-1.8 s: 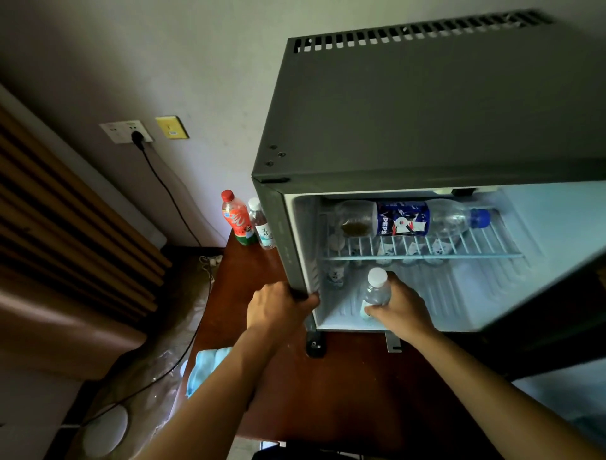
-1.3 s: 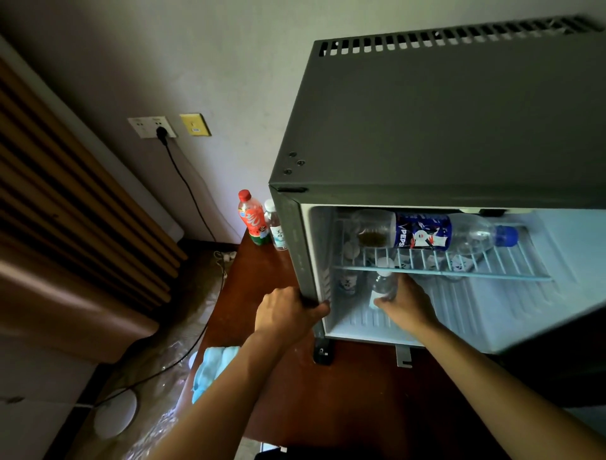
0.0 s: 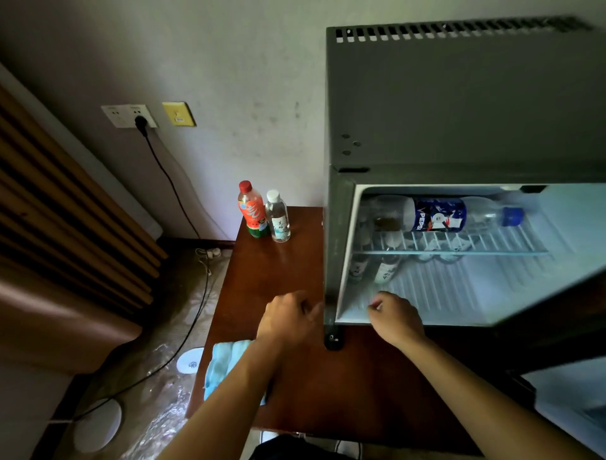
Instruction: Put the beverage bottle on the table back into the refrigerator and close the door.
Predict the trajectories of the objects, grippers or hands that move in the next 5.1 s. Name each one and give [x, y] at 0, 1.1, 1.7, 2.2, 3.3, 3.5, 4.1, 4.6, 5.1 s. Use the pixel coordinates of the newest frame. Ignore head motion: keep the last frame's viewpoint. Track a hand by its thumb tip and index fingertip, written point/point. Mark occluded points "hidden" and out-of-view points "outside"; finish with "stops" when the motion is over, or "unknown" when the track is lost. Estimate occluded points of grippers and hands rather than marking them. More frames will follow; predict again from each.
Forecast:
clear water bottle with white and teal label: [277, 218] [277, 218] [272, 217] [272, 245] [286, 310] [317, 316] [397, 308] [414, 306] [427, 294]
left hand: [321, 303]/[305, 316] [221, 263]/[211, 275] [223, 254]/[218, 263] [222, 256]/[217, 266] [285, 345]/[280, 315] [312, 353]/[303, 320] [381, 347]/[372, 313] [352, 307]/[338, 311] [351, 277]/[324, 286]
right hand: [370, 306]/[370, 309] [260, 251]/[257, 249] [266, 211]/[274, 185] [265, 228]/[275, 226] [273, 284]/[294, 293] [311, 293]/[332, 299] [360, 321]/[363, 309] [388, 318]/[394, 306] [401, 308]/[417, 294]

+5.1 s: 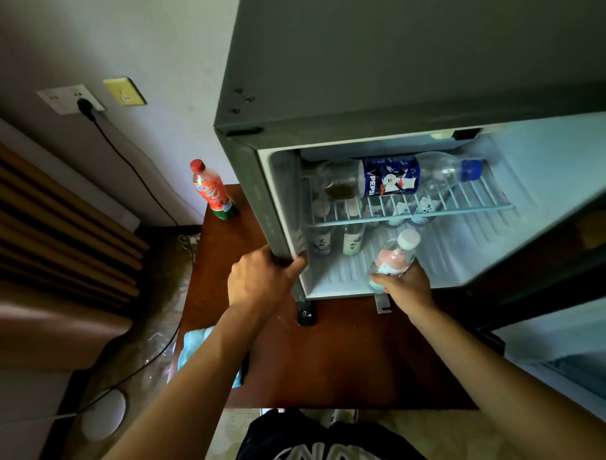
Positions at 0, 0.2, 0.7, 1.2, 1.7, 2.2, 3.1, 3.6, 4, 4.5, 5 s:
clear water bottle with white and teal label: [394, 259] [388, 259] [382, 237] [379, 229] stops
red-labeled drink bottle with red cap: [213, 191] [213, 191] [213, 191] [213, 191] [213, 191] [213, 191] [213, 191] [211, 190] [215, 200] [202, 236] [225, 265]
left hand: [307, 252]/[282, 263] [307, 254]/[277, 259] [308, 255]/[279, 263] [306, 254]/[281, 258] [303, 263]/[288, 260] [238, 288]/[227, 298] [173, 237]/[174, 236] [179, 225]/[181, 224] [180, 229]/[183, 229] [188, 253]/[175, 231] [205, 295]/[205, 256]
right hand: [369, 276]/[386, 260] [368, 277]/[381, 258] [361, 251]/[380, 236] [367, 247]/[377, 243] [366, 267]/[367, 273] [274, 298]/[271, 302] [199, 213]/[201, 204] [190, 175]/[193, 145] [184, 181]/[199, 171] [141, 216]/[173, 207] [166, 250]/[196, 243]

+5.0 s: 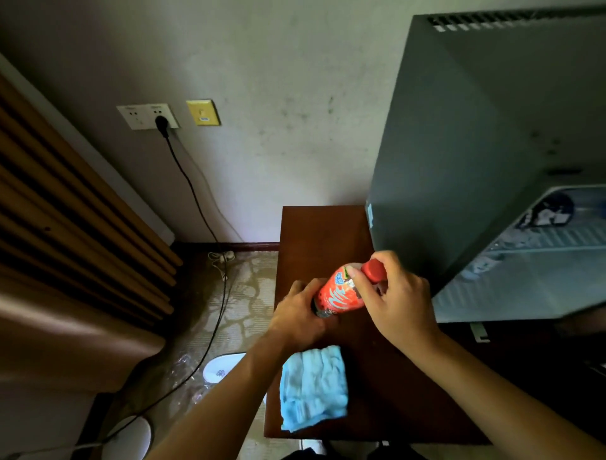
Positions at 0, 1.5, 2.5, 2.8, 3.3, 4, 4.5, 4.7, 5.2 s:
red-labeled drink bottle with red cap: [345, 289] [527, 297] [518, 283] [518, 273] [513, 259] [515, 257] stops
left hand: [341, 320]/[330, 279] [447, 300]/[423, 308] [434, 290]/[399, 291] [434, 289]/[401, 289] [434, 290]/[401, 289] [439, 289]/[413, 295] [425, 305]/[412, 306] [428, 316]/[421, 327] [551, 336]/[545, 347]
right hand: [350, 273]/[369, 267] [501, 312]/[530, 294] [499, 303]/[517, 285] [497, 291]/[514, 274] [492, 275]/[509, 258] [500, 276]/[512, 273] [512, 317]/[516, 322] [520, 326]/[527, 335] [600, 344]/outside

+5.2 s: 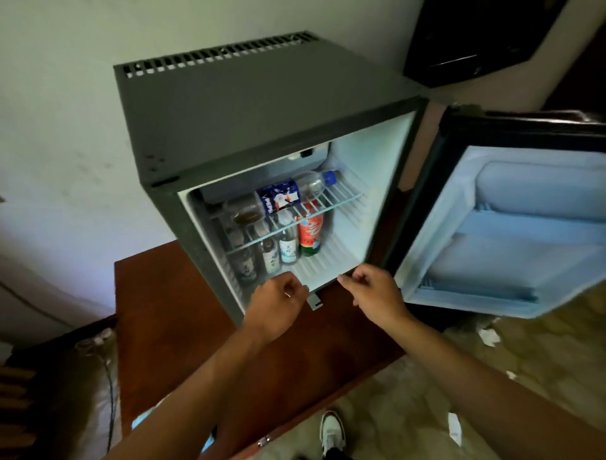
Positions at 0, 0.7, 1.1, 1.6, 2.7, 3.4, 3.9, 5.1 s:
mini fridge door: [511, 223] [511, 223] [509, 232] [514, 233] [431, 313] [352, 273] [323, 246] [319, 234]
left hand: [305, 286]/[300, 297] [535, 203]/[539, 200] outside outside/[604, 121] outside [369, 290]/[372, 249] [296, 213]/[272, 211] [261, 189]/[246, 181]
right hand: [339, 276]/[355, 291] [593, 186]/[602, 196] outside outside [559, 178]/[529, 149] [412, 185]/[382, 157] [372, 170]/[353, 133] [366, 169]/[364, 131]

